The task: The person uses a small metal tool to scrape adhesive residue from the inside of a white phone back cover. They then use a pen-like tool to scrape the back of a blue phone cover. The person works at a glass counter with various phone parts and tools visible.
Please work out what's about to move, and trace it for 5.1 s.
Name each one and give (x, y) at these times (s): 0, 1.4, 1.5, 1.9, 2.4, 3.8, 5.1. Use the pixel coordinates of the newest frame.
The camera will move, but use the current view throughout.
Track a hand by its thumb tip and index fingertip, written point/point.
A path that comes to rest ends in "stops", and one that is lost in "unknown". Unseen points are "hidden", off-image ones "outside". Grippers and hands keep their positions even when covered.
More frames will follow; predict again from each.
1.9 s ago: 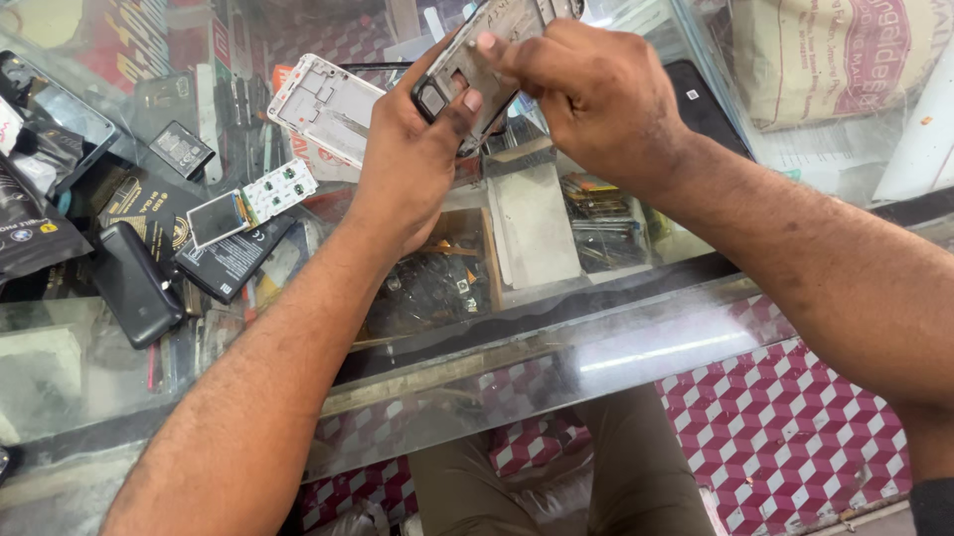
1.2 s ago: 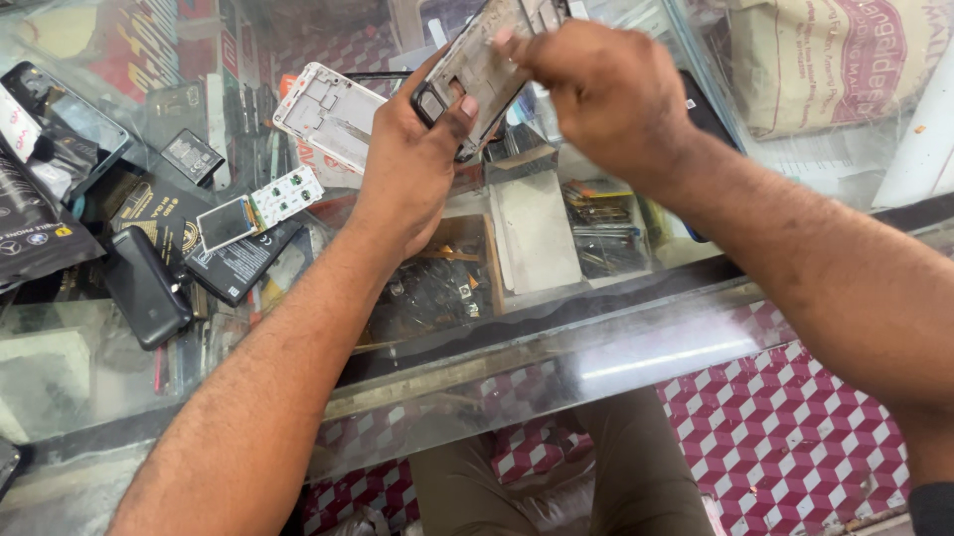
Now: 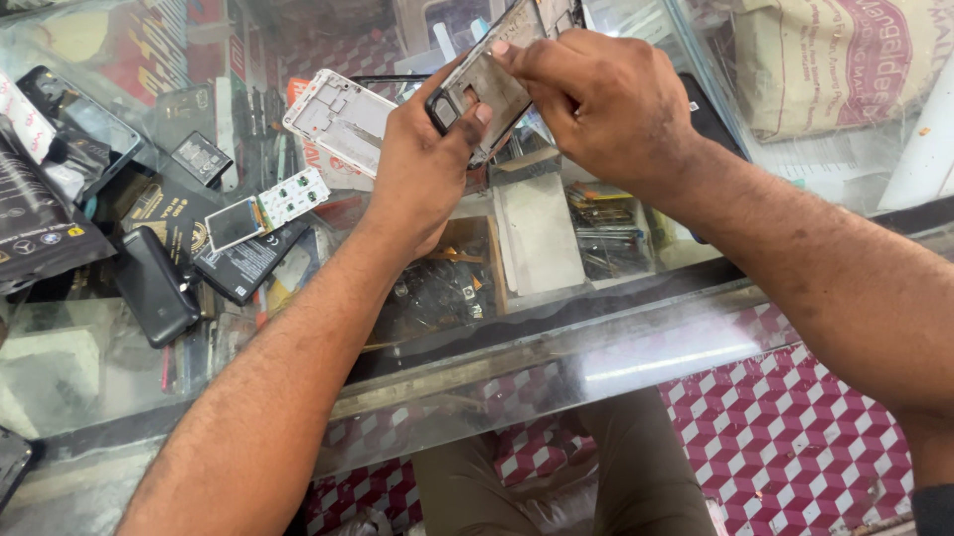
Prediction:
right hand: (530, 79)/(503, 55) (523, 86)/(496, 74) (525, 92)/(488, 69) (524, 91)/(487, 61) (512, 85)/(487, 71) (517, 92)/(493, 76) (516, 97)/(489, 76)

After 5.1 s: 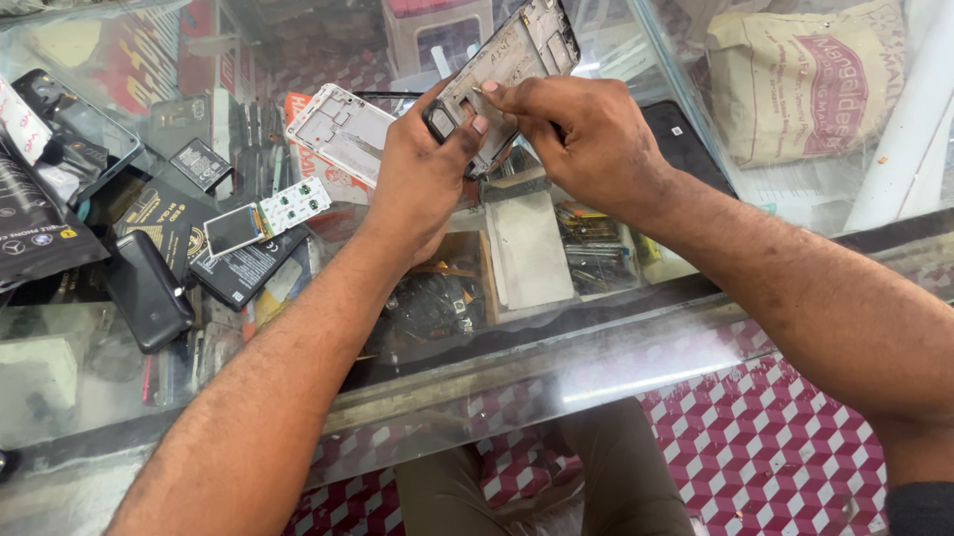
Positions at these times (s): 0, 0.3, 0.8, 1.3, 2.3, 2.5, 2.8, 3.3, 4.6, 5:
grey phone frame with black rim: (498, 86) (497, 84) (501, 81) (502, 81) (503, 97) (502, 100) (504, 114) (493, 113) (474, 127) (498, 126)
small metal scraping tool: hidden hidden hidden hidden hidden hidden (497, 94) (503, 90) (487, 111) (496, 109)
left hand: (487, 119)/(485, 81) (488, 118)/(488, 75) (490, 118)/(490, 76) (484, 127)/(479, 83) (484, 127)/(483, 91) (476, 122)/(467, 97) (483, 121)/(477, 89) (475, 119)/(464, 79) (497, 130)/(499, 127) (507, 123)/(514, 108)
right hand: (521, 117)/(497, 97) (521, 113)/(502, 99) (515, 123)/(497, 114) (518, 115)/(499, 100) (512, 113)/(488, 100) (531, 101)/(499, 83) (521, 105)/(528, 110) (541, 101)/(531, 94) (498, 125)/(510, 118) (516, 119)/(514, 114)

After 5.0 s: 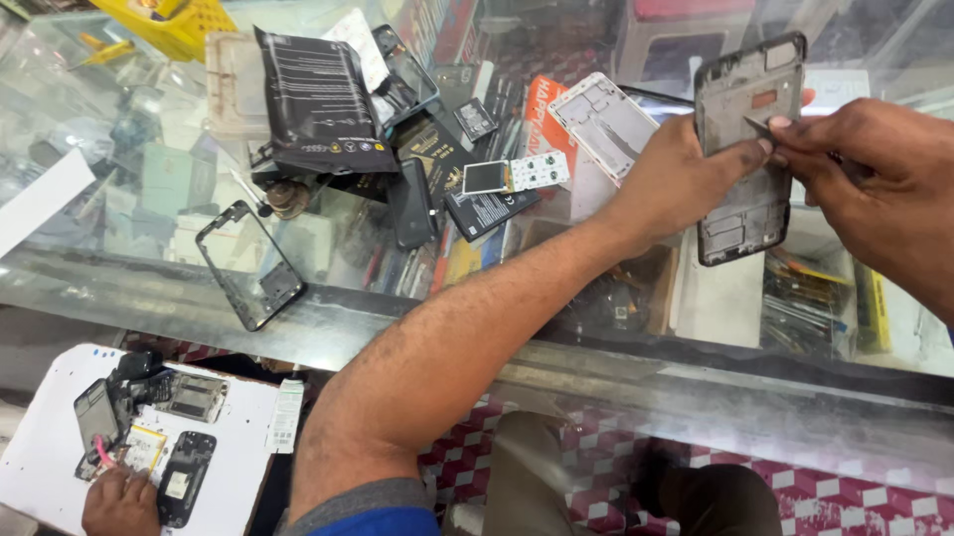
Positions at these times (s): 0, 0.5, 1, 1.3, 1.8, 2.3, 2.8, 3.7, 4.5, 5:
right hand: (780, 144)/(779, 138) (777, 152)/(776, 142) (773, 157)/(769, 144) (780, 155)/(776, 148) (773, 158)/(773, 146) stops

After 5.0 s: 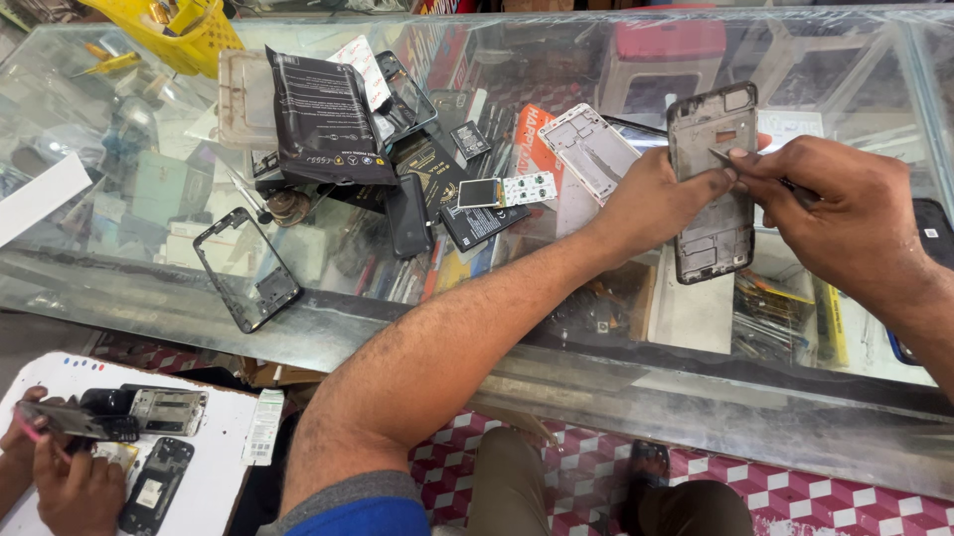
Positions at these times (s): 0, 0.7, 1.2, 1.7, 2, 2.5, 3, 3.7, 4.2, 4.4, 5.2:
left hand: (725, 178)/(743, 161) (727, 176)/(753, 144) (727, 175)/(751, 147) (725, 176)/(742, 155) (727, 175)/(745, 153) (725, 177)/(740, 155) (726, 177)/(738, 159) (727, 178)/(750, 157) (728, 179)/(757, 148) stops

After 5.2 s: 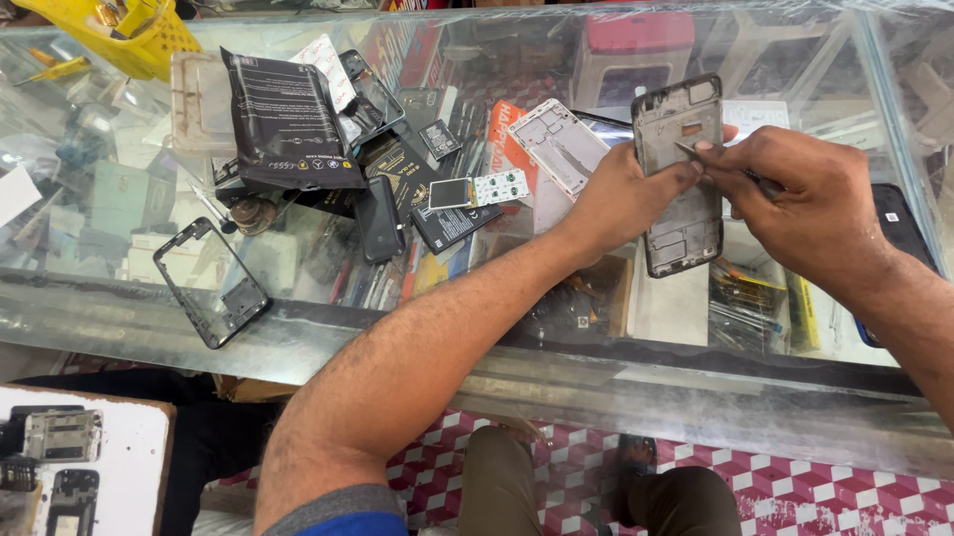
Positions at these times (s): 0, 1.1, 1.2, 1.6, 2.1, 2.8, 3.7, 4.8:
grey phone frame with black rim: (678, 174) (680, 175) (680, 175) (673, 179) (675, 178) (641, 176) (637, 173) (677, 176)
small metal scraping tool: (690, 150) (693, 151) (692, 151) (686, 154) (688, 154) (669, 151) (668, 149) (690, 151)
left hand: (694, 169)/(720, 137) (696, 172)/(721, 137) (696, 171)/(719, 142) (690, 174)/(718, 139) (692, 172)/(719, 140) (658, 171)/(658, 164) (654, 174)/(658, 161) (690, 171)/(713, 146)
right hand: (708, 174)/(708, 161) (710, 173)/(709, 162) (710, 173)/(709, 162) (704, 176)/(704, 164) (706, 175)/(706, 163) (690, 177)/(689, 158) (683, 180)/(686, 157) (708, 170)/(710, 160)

